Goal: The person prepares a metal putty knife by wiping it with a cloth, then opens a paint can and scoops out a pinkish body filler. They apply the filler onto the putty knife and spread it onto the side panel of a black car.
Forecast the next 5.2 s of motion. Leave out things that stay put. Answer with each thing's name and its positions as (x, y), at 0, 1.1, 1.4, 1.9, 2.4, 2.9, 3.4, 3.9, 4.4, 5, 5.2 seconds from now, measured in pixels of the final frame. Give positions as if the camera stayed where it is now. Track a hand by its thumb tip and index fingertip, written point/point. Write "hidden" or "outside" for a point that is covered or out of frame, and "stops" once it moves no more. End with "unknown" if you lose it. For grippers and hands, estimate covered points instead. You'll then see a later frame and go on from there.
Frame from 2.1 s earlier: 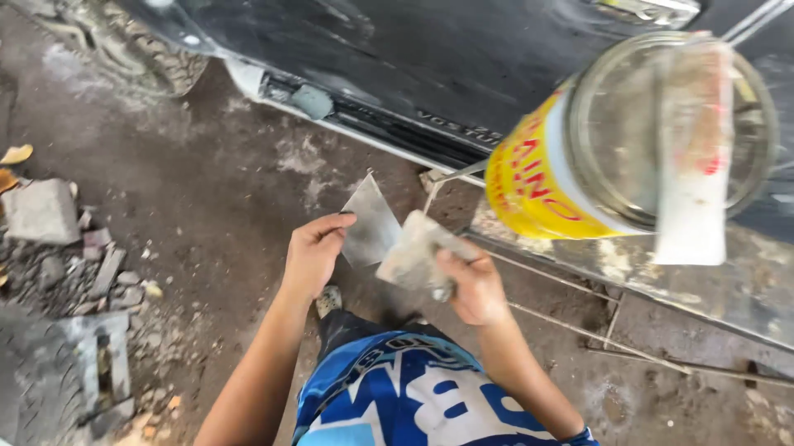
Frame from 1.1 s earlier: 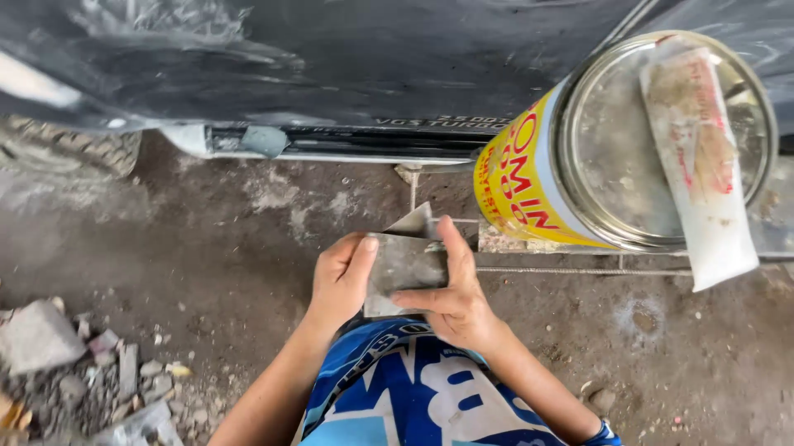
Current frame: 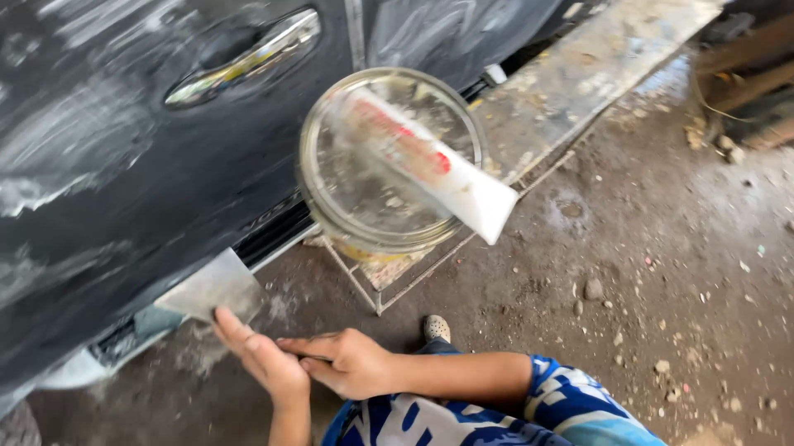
wide metal putty knife: (213, 291) (244, 410) (301, 383) (295, 319) (367, 321) (466, 321) (412, 333) hidden hidden (404, 320) (403, 311)
metal putty scraper: (304, 356) (459, 355) (542, 290) (488, 221) (494, 205) (526, 217) (471, 213) (438, 319) (535, 220) (475, 167) (453, 147)
round metal can lid: (392, 156) (392, 156) (392, 156) (355, 147) (377, 113) (468, 171) (424, 162) (443, 166) stops
white hardener tube with red tip: (428, 161) (428, 161) (428, 161) (385, 119) (431, 42) (482, 127) (433, 139) (464, 142) stops
left hand: (242, 347)/(219, 318) (213, 339)/(229, 333) (326, 300)/(315, 264) (316, 234)/(291, 192) (354, 257)/(312, 211) (474, 261)/(449, 218) (434, 267)/(428, 245) unknown
right hand: (304, 376)/(277, 348) (501, 341)/(505, 340) (477, 215)/(487, 174) (412, 175)/(418, 112) (439, 146)/(430, 95) (489, 176)/(498, 145) (435, 176)/(446, 141) (445, 290)/(436, 298) (553, 227)/(546, 195) (360, 191)/(343, 189) (379, 190)/(353, 197)

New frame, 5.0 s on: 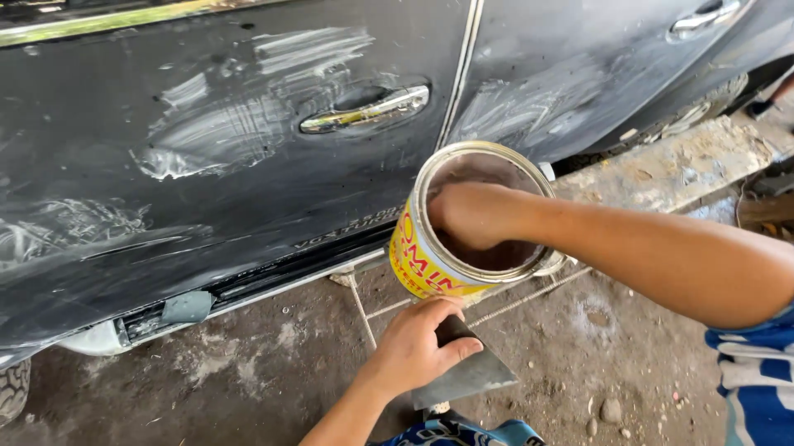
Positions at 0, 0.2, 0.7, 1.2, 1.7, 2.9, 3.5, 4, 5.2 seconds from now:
wide metal putty knife: (464, 368) (465, 360) (323, 256) (383, 170) (436, 164) (358, 204) (346, 189) (414, 167) (403, 165)
metal putty scraper: (571, 243) (556, 220) (516, 160) (564, 111) (542, 191) (450, 194) (495, 174) (503, 123) (532, 221)
left hand: (480, 352)/(458, 318) (471, 343)/(453, 315) (281, 260)/(292, 232) (351, 165)/(359, 143) (404, 157)/(408, 138) (312, 212)/(325, 178) (298, 196)/(315, 166) (367, 149)/(382, 135) (351, 182)/(353, 146)
right hand: (447, 236)/(429, 230) (466, 239)/(437, 240) (538, 173)/(523, 150) (581, 133)/(577, 97) (542, 202)/(536, 166) (476, 206)/(452, 201) (528, 170)/(494, 161) (550, 157)/(531, 131) (533, 230)/(500, 204)

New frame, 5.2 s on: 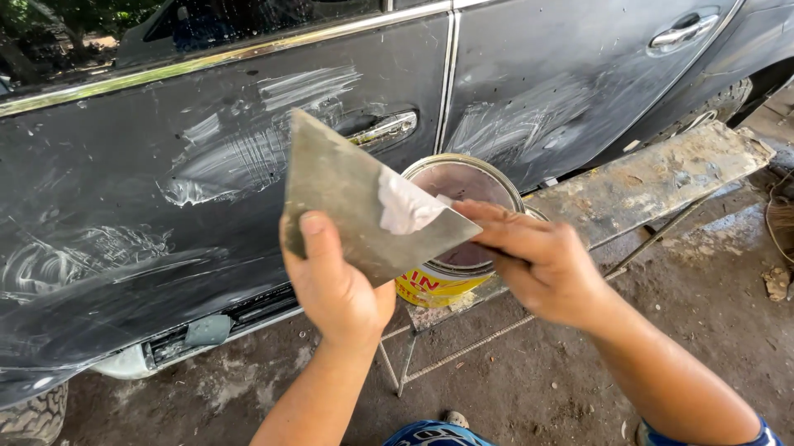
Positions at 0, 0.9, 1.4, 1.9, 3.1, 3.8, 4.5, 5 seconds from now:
wide metal putty knife: (366, 204) (269, 279) hidden hidden (289, 331) (371, 419) (521, 400) (530, 383)
metal putty scraper: (496, 245) (275, 200) hidden hidden (298, 255) (387, 357) (547, 357) (534, 331)
round metal can lid: (535, 217) (535, 217) (514, 227) (554, 187) (469, 222) (445, 240) stops
white hardener tube with red tip: hidden (521, 205) (529, 211) (641, 160) (423, 205) (615, 265) (621, 441) (603, 377)
left hand: (317, 223)/(322, 192) (226, 269)/(250, 244) unknown
right hand: (500, 253)/(463, 232) (522, 227)/(534, 201) (525, 235)/(540, 223) (606, 189)/(621, 168) (443, 232)/(445, 187) (580, 278)/(623, 225) (646, 424)/(631, 393) (600, 389)/(606, 357)

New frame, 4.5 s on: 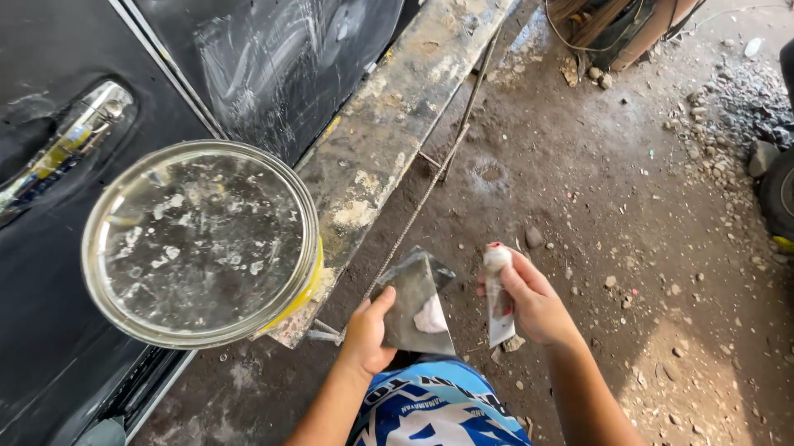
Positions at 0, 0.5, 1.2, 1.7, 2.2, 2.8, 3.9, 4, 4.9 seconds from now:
wide metal putty knife: (416, 310) (413, 293) (411, 288) (423, 294) (422, 292) (424, 292) (427, 290) (427, 290) (416, 319)
metal putty scraper: (419, 260) (395, 246) (391, 241) (403, 239) (400, 239) (403, 238) (408, 233) (410, 232) (396, 270)
white hardener tube with red tip: (499, 292) (460, 256) (460, 263) (466, 263) (464, 262) (466, 264) (467, 262) (466, 263) (413, 203)
left hand: (391, 290)/(404, 287) (383, 276)/(397, 272) (381, 269)/(395, 264) (395, 273)/(410, 270) (394, 272)/(407, 270) (399, 273)/(412, 273) (406, 276)/(415, 273) (407, 277)/(416, 275) (387, 302)/(395, 298)
right hand: (508, 269)/(492, 249) (459, 268)/(453, 238) (470, 267)/(451, 246) (473, 266)/(456, 248) (470, 264)/(454, 249) (470, 264)/(455, 254) (468, 261)/(458, 259) (468, 262)/(458, 259) (392, 222)/(386, 164)

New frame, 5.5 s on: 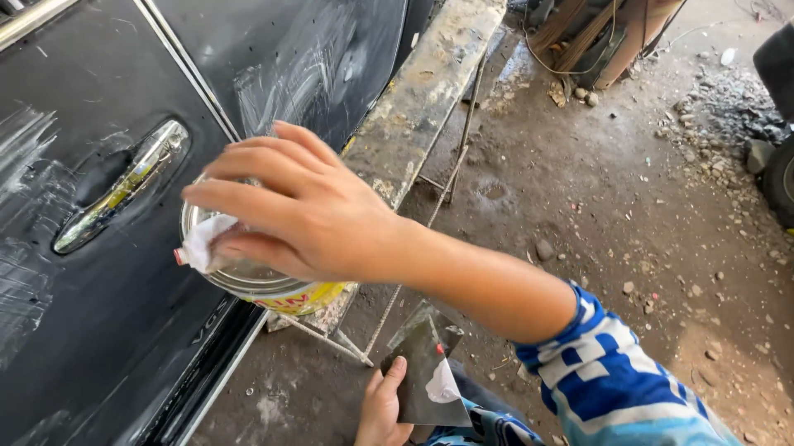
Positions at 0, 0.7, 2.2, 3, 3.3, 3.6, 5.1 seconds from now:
wide metal putty knife: (426, 378) (499, 349) (499, 385) (496, 343) (513, 311) (516, 307) (474, 342)
metal putty scraper: (428, 322) (500, 284) (537, 390) (577, 306) (580, 293) (587, 285) (536, 342)
white hardener tube with red tip: (208, 242) (262, 207) stops
left hand: (399, 358)/(409, 348) (470, 338)/(474, 328) (500, 399)/(483, 375) (488, 354)/(482, 347) (515, 321)/(506, 316) (503, 306)/(494, 290) (474, 357)/(470, 348)
right hand: (236, 253)/(205, 200) (533, 264)/(500, 259) (549, 429)/(527, 405) (583, 347)/(569, 318) (598, 338)/(581, 318) (602, 310)/(578, 291) (554, 384)/(538, 362)

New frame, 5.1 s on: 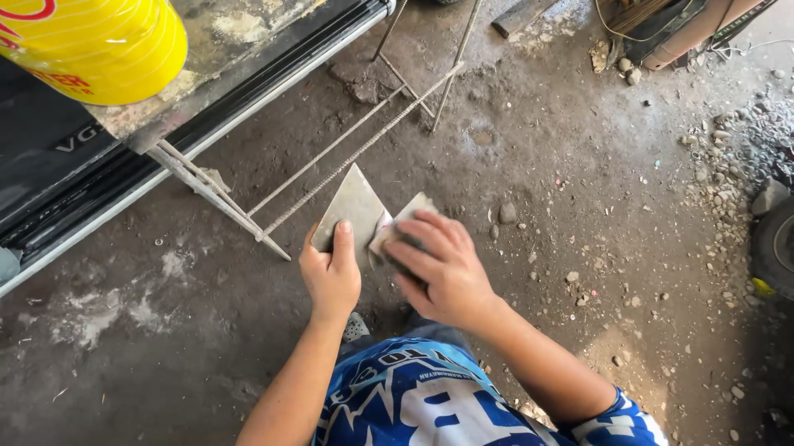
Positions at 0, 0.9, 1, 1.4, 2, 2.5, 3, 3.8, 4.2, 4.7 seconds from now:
wide metal putty knife: (352, 213) (347, 216) (348, 220) (343, 233) (346, 217) (345, 217) (343, 225) (335, 223) (352, 220) (344, 229)
metal putty scraper: (406, 227) (402, 244) (399, 242) (433, 215) (401, 247) (411, 219) (411, 226) (419, 221) (390, 241) (411, 238)
left hand: (342, 223)/(347, 220) (340, 227)/(345, 224) (341, 227)/(347, 222) (324, 231)/(328, 216) (330, 223)/(331, 215) (329, 233)/(334, 231) (319, 223)/(318, 207) (316, 229)/(321, 218) (346, 234)/(338, 214) (318, 223)/(321, 207)
right hand: (406, 275)/(396, 244) (404, 292)/(388, 263) (404, 294)/(392, 263) (420, 262)/(413, 228) (405, 291)/(392, 266) (409, 269)/(406, 233) (413, 271)/(402, 242) (419, 255)/(406, 225) (391, 287)/(375, 260) (419, 272)/(403, 241)

